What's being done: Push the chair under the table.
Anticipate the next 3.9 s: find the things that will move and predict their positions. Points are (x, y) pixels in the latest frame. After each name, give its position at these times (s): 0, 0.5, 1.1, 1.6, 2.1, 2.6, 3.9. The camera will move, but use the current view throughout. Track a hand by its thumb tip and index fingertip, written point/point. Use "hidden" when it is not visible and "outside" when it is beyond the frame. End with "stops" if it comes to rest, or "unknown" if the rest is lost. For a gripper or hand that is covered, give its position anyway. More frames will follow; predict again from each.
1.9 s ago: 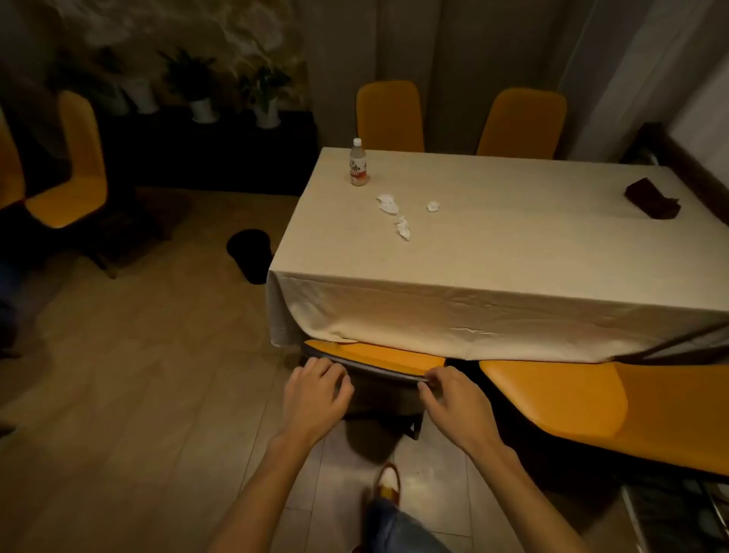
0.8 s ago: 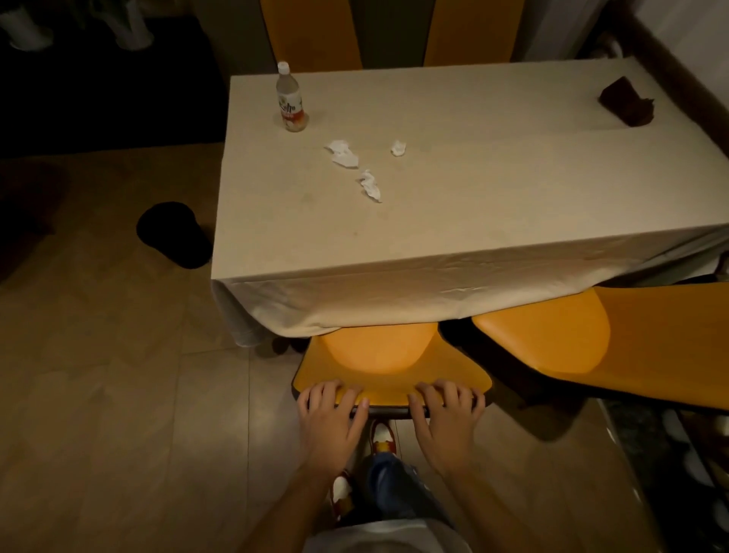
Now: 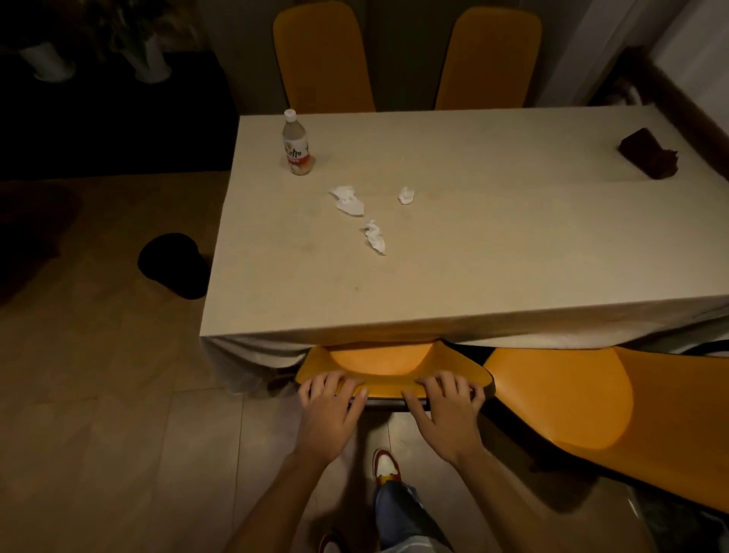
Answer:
yellow chair with dark back: (390, 372) (395, 347) (391, 342) (380, 348) stops
left hand: (360, 391)/(360, 386) (371, 339)/(368, 340) (378, 344)/(367, 347) (440, 489)/(429, 492) outside outside outside
right hand: (411, 391)/(419, 390) (421, 336)/(426, 337) (440, 344)/(438, 336) (513, 490)/(510, 476) outside outside outside

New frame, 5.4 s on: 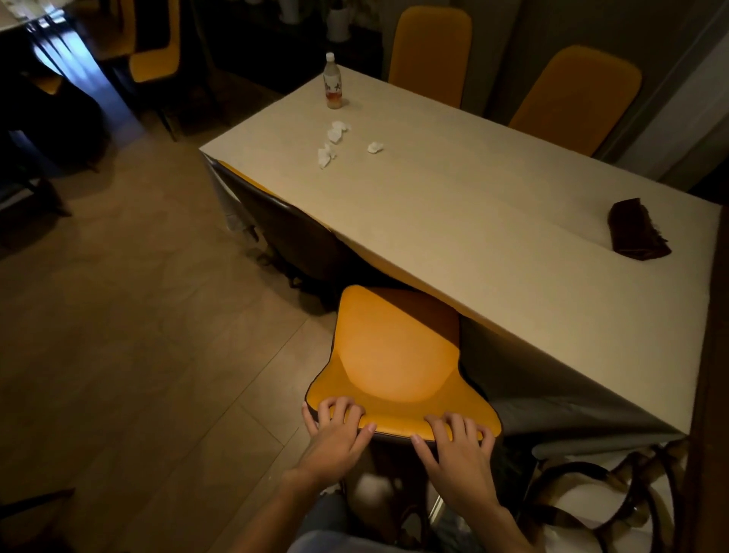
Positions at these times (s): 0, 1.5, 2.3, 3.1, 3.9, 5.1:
yellow chair with dark back: (396, 371) (376, 343) (379, 357) (392, 337) (397, 303) (400, 290)
left hand: (372, 422)/(367, 419) (322, 347)/(323, 352) (309, 354)/(308, 356) (346, 315)/(346, 316) (371, 246)/(370, 254) (307, 273)/(307, 281)
right hand: (417, 435)/(429, 428) (359, 374)/(379, 370) (344, 383)/(364, 386) (381, 341)/(397, 349) (397, 269)/(414, 278) (349, 280)/(364, 286)

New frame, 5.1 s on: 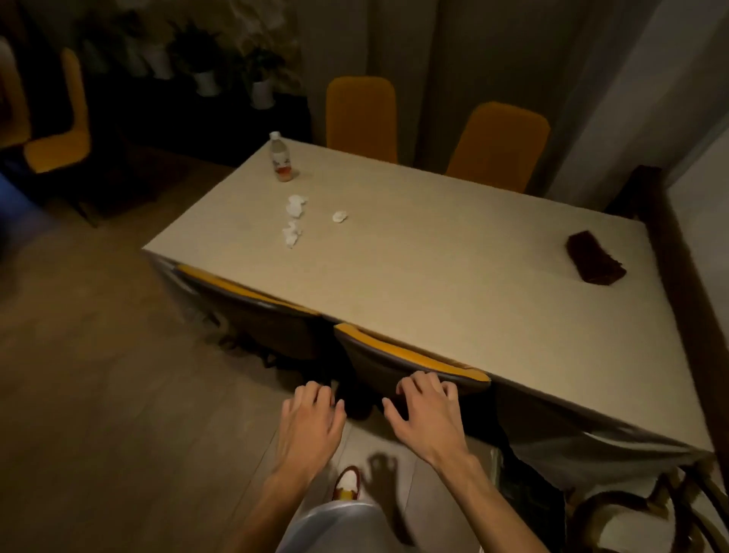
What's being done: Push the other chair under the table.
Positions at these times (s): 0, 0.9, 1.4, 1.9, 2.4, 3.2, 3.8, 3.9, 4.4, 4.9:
left hand: (338, 404)/(336, 408) (38, 460)/(42, 464) outside outside outside outside (18, 76)/(23, 86) (32, 72)/(36, 82) (113, 58)/(115, 64) (173, 44)/(173, 50)
right hand: (387, 399)/(400, 397) (106, 407)/(133, 396) (22, 339)/(57, 336) outside/(14, 251) outside/(0, 196) outside/(5, 135) (43, 79)/(54, 86) (58, 76)/(65, 82) (130, 65)/(137, 72) (179, 49)/(184, 59)

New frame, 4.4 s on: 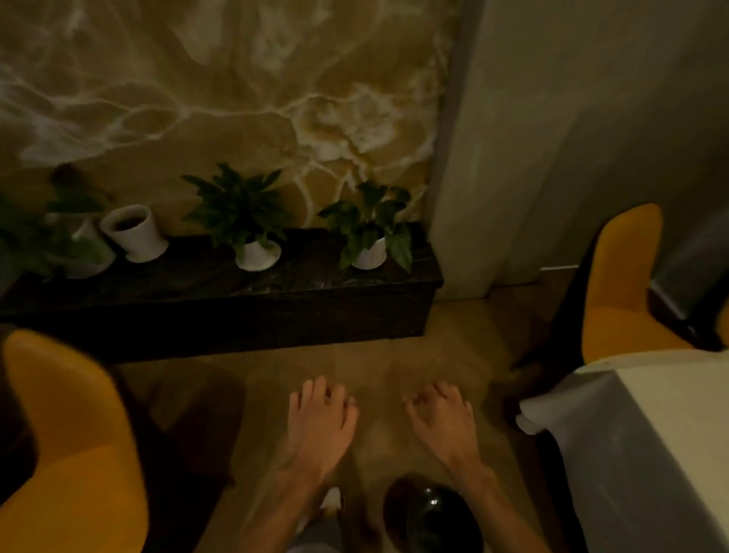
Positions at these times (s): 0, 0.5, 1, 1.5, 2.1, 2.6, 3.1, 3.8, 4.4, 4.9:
yellow chair with dark back: (621, 302) (621, 302) (621, 302) (621, 302) (621, 302) (621, 302) (618, 287) (616, 286) (640, 308) (658, 322)
left hand: (348, 402)/(342, 405) (399, 280)/(391, 288) (495, 215)/(485, 223) (561, 192)/(551, 199) (642, 174)/(633, 181) (661, 196)/(656, 197) (645, 208)/(640, 216) (648, 203)/(642, 216) (684, 219)/(677, 234) (722, 236)/(714, 251)
right hand: (406, 401)/(413, 404) (443, 295)/(448, 308) (524, 236)/(527, 250) (592, 209)/(590, 225) (666, 191)/(661, 205) (677, 209)/(666, 221) (630, 211)/(621, 217) (635, 209)/(623, 223) (666, 226)/(650, 242) (699, 237)/(680, 259)

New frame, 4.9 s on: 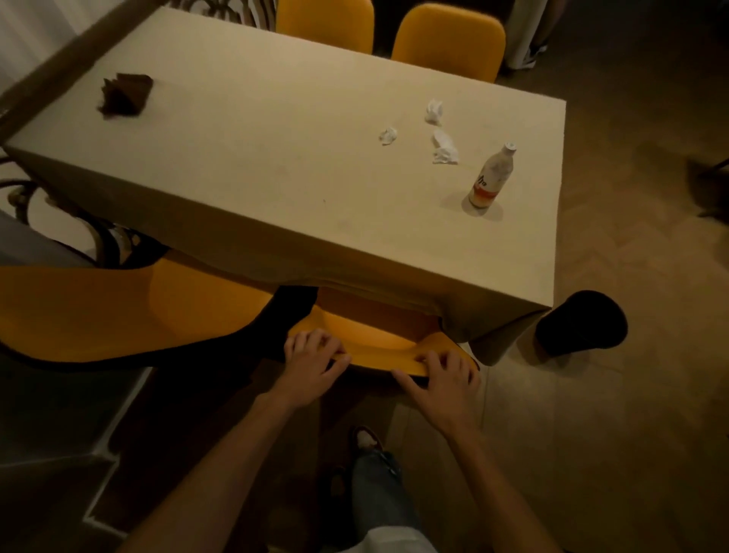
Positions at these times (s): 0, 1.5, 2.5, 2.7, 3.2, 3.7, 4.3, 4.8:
yellow chair with dark back: (379, 345) (370, 281) (389, 285) stops
left hand: (348, 357)/(341, 354) (322, 239)/(321, 244) (65, 244)/(70, 259) (9, 253)/(17, 270) outside outside outside outside
right hand: (399, 370)/(418, 366) (376, 246)/(388, 253) (139, 240)/(157, 248) (85, 264)/(105, 271) (42, 265)/(61, 274) (8, 310)/(32, 319) outside/(11, 319) outside/(21, 313)

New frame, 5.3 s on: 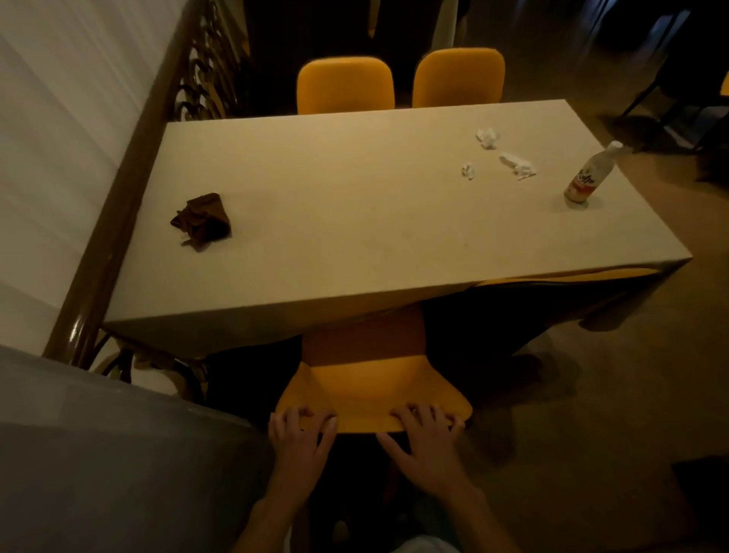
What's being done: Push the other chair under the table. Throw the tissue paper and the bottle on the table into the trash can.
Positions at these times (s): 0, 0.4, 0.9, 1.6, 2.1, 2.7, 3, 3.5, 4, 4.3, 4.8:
yellow chair with dark back: (369, 388) (373, 363) (377, 349) (375, 332) (382, 318) (355, 314) (355, 314) (355, 314) (355, 314) hidden hidden
left hand: (329, 418)/(331, 420) (353, 363)/(351, 365) (360, 320)/(358, 327) (350, 296)/(349, 302) (372, 293)/(360, 306) (432, 312)/(418, 318) (499, 322)/(484, 324) (669, 373)/(645, 370) outside/(711, 343) outside outside
right hand: (384, 432)/(390, 413) (399, 367)/(405, 356) (407, 320)/(411, 316) (391, 294)/(399, 295) (423, 284)/(429, 295) (481, 324)/(490, 337) (557, 352)/(563, 357) (723, 415)/(717, 418) outside outside outside

